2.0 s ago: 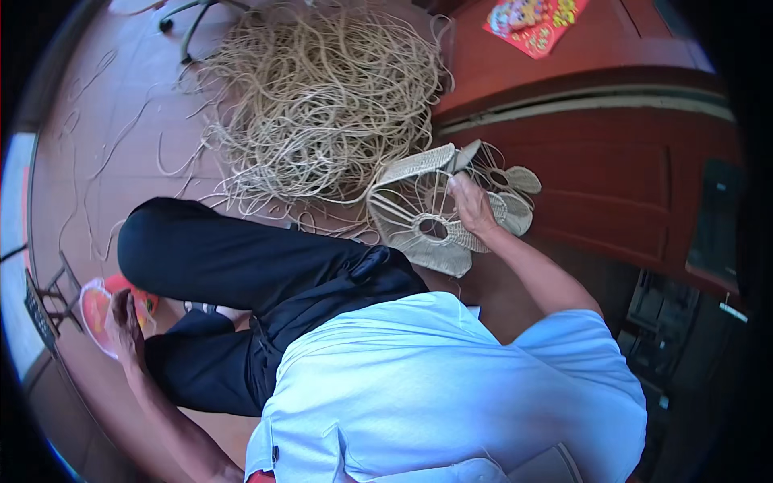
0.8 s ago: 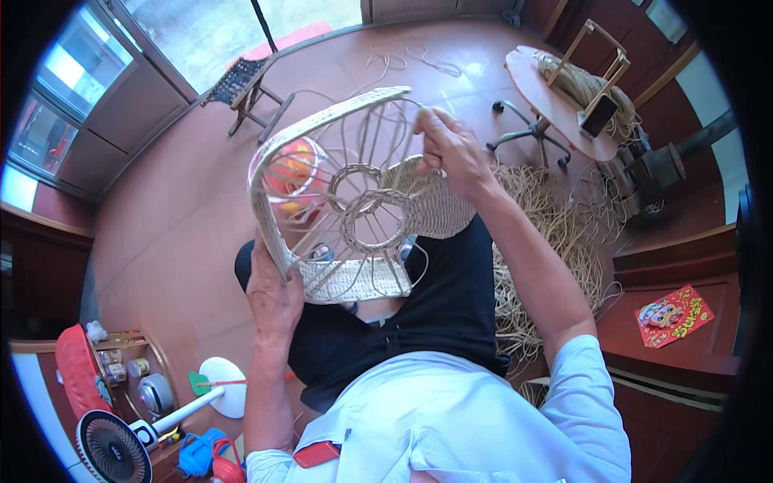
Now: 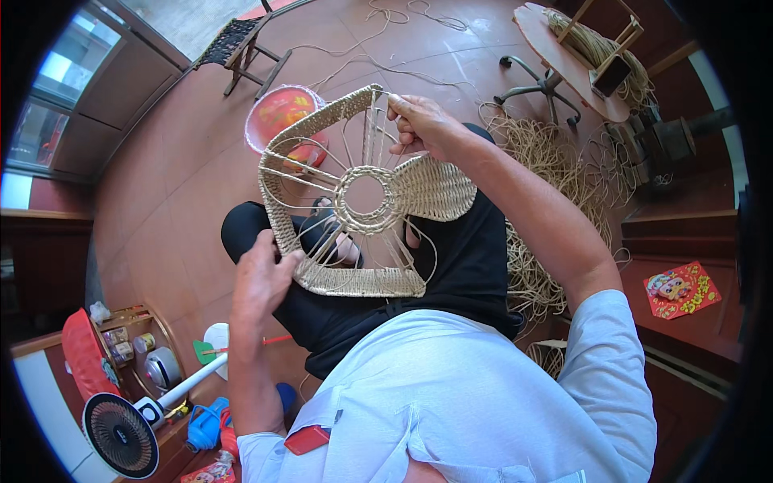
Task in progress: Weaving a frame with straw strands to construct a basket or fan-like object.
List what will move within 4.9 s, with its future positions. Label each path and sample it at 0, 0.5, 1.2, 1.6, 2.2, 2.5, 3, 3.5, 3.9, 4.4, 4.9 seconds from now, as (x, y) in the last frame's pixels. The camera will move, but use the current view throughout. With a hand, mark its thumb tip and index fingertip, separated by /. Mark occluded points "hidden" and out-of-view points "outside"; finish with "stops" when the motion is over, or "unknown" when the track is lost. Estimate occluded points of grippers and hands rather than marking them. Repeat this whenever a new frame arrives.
long straw strand: hidden hidden hidden hidden (545, 240) (555, 141) (409, 205) (392, 217) (332, 203) (318, 203) (370, 183)
left hand: (289, 248)/(275, 237) (281, 233)/(281, 254) (256, 193)/(260, 200) (227, 180)/(232, 182) (222, 187)/(228, 187) (356, 172)/(364, 172) (132, 209)/(146, 207) (75, 268)/(87, 263) (50, 286)/(58, 291) (71, 327)/(63, 325) (311, 226)/(311, 216)
right hand: (389, 97)/(391, 115) (364, 99)/(370, 120) (522, 165)/(523, 158) (548, 274)/(549, 274) (543, 233)/(549, 235) (557, 170)/(555, 158) (542, 203)/(536, 193) (579, 185)/(579, 184) (543, 167)/(544, 164) (448, 114)/(441, 110) (498, 112)/(490, 113)

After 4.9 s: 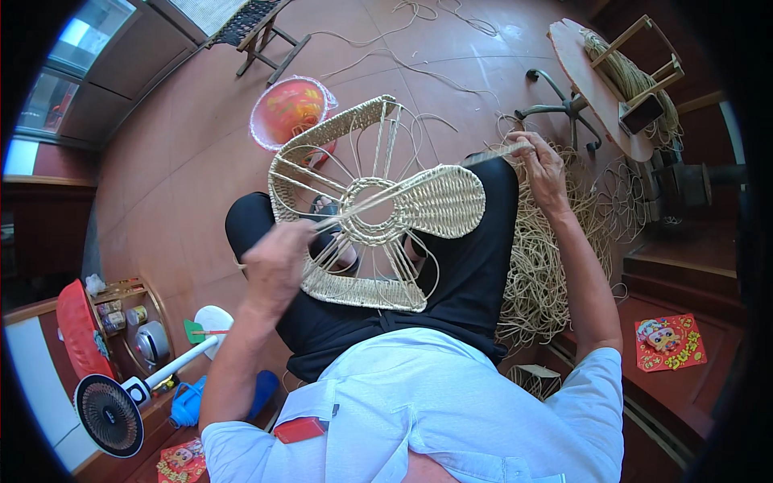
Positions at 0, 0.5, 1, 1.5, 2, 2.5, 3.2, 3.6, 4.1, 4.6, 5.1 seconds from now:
long straw strand: (374, 199) (289, 217) (366, 244) (278, 234) (294, 340) (227, 277) (208, 259) (219, 261) (203, 245) (204, 248) (212, 267)
left hand: (309, 237)/(309, 227) (98, 272)/(90, 264) (322, 260)/(333, 245) (138, 261)/(135, 254) (406, 273)/(412, 268) (253, 200)/(267, 206) (265, 132)/(274, 134) (262, 154)/(275, 161) (257, 130)/(269, 138) (258, 147)/(268, 153) (262, 160)/(271, 164)
right hand: (520, 139)/(512, 138) (493, 184)/(488, 177) (425, 248)/(427, 239) (448, 223)/(450, 220) (411, 269)/(404, 260) (488, 170)/(488, 157) (431, 165)/(450, 163) (418, 170)/(440, 164) (422, 153)/(436, 146) (415, 165)/(428, 158) (405, 164)/(418, 156)

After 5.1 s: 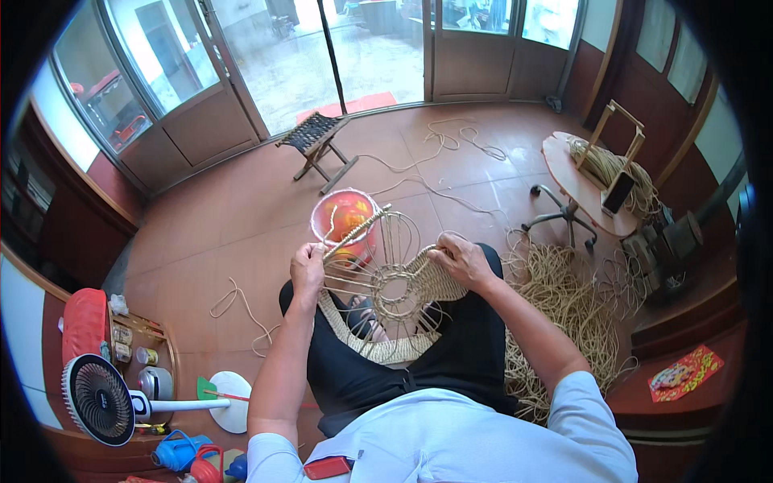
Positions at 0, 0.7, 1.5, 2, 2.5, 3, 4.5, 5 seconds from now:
partly woven straw basket frame: (393, 290) (396, 282) (397, 283) (397, 277) stops
long straw strand: (256, 320) (276, 307) (277, 306) (276, 304) (273, 309) (271, 306) (292, 305) (290, 301)
left hand: (318, 243)/(325, 249) (361, 273)/(358, 272) (370, 262)/(368, 259) (382, 261)/(376, 259) (409, 272)/(413, 259) (414, 263)/(411, 259) (400, 265)/(400, 258) (402, 241)/(400, 234)
right hand: (431, 253)/(440, 249) (422, 254)/(419, 245) (399, 245)/(389, 218) (404, 251)/(402, 247) (433, 266)/(430, 261) (424, 239)/(428, 228) (431, 251)/(434, 245) (420, 256)/(420, 248)

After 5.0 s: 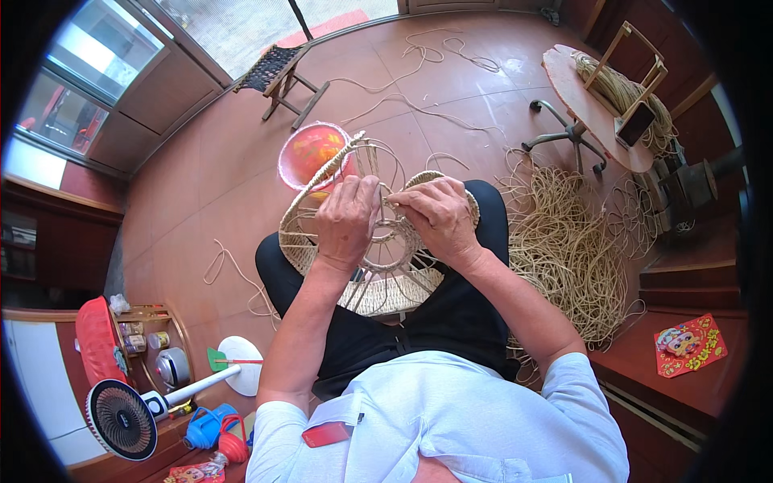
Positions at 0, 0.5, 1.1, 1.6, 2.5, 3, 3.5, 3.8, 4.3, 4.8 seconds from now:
long straw strand: (256, 286) (255, 283) (252, 288) (249, 286) (253, 285) (258, 284) (316, 265) (318, 245) (323, 228) (278, 285)
left hand: (376, 191)/(372, 183) (384, 193)/(376, 194) (377, 199)/(375, 202) (377, 206)/(378, 195) (366, 221)/(365, 210) (330, 214)/(331, 202) (314, 264)/(314, 263) (307, 255)/(306, 253) (304, 236)/(298, 234) (347, 210)/(348, 206)
right hand: (399, 208)/(398, 199) (397, 211)/(396, 203) (390, 208)/(397, 205) (390, 205)/(388, 197) (399, 230)/(398, 220) (413, 220)/(411, 213) (405, 216)/(410, 214) (404, 224)/(395, 217) (364, 224)/(376, 222) (365, 215)/(350, 163)

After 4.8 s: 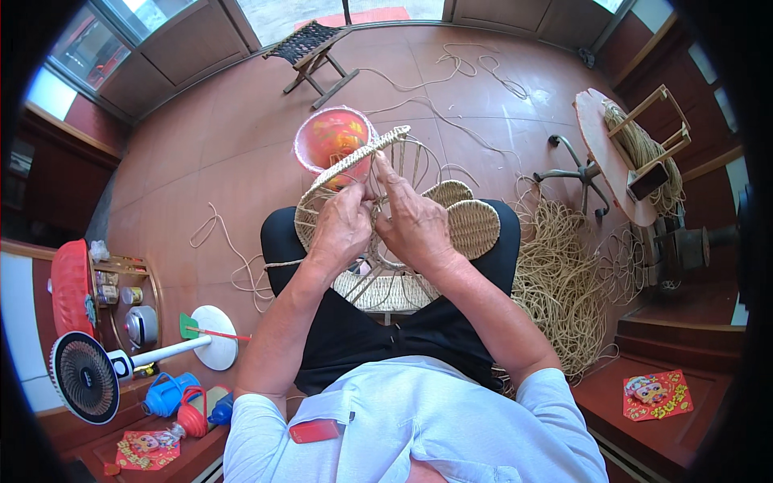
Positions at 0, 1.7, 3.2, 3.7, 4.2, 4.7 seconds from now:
partly woven straw basket frame: (393, 226) (372, 223) (400, 231) (398, 231) stops
long straw strand: (280, 264) (378, 211) (410, 221) (412, 223) (434, 236) (455, 243)
left hand: (367, 202)/(367, 198) (137, 353)/(134, 343) (320, 247)/(324, 255) (322, 248)/(326, 254) (317, 246)/(322, 252) (310, 235)/(315, 245)
right hand: (385, 211)/(384, 156) (593, 354)/(598, 344) (406, 315)/(411, 302) (391, 321)/(397, 289) (488, 289)/(477, 300) (432, 307)/(422, 300)

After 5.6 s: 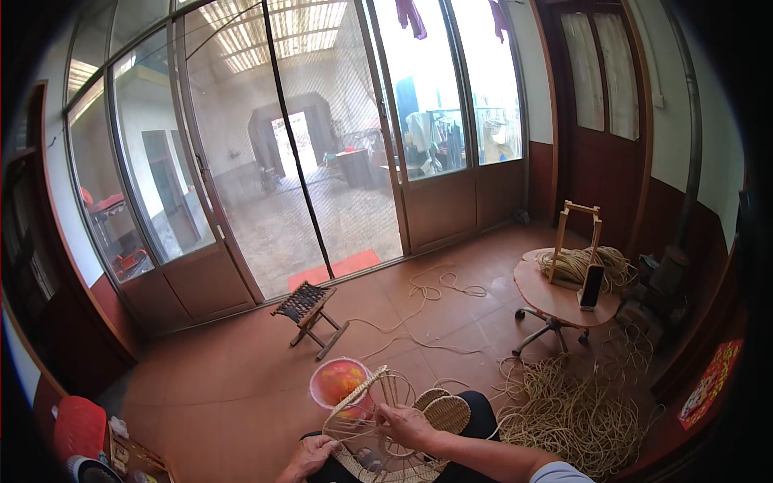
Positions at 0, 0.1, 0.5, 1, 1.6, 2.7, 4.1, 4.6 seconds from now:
long straw strand: (360, 432) (356, 434) (320, 426) (283, 387) outside (433, 458) (553, 386) (475, 467)
left hand: (335, 442)/(338, 447) (334, 443)/(338, 448) (285, 424)/(289, 430) (216, 345)/(211, 333) (365, 451)/(365, 448) (397, 418)/(394, 413) (416, 426)/(421, 414) (411, 430)/(414, 418)
right hand: (378, 428)/(381, 416) (377, 428)/(382, 415) (378, 425)/(383, 415) (389, 425)/(389, 415) (381, 415)/(374, 388) (424, 394)/(430, 374) (647, 327)/(647, 326) (430, 412)/(429, 404)

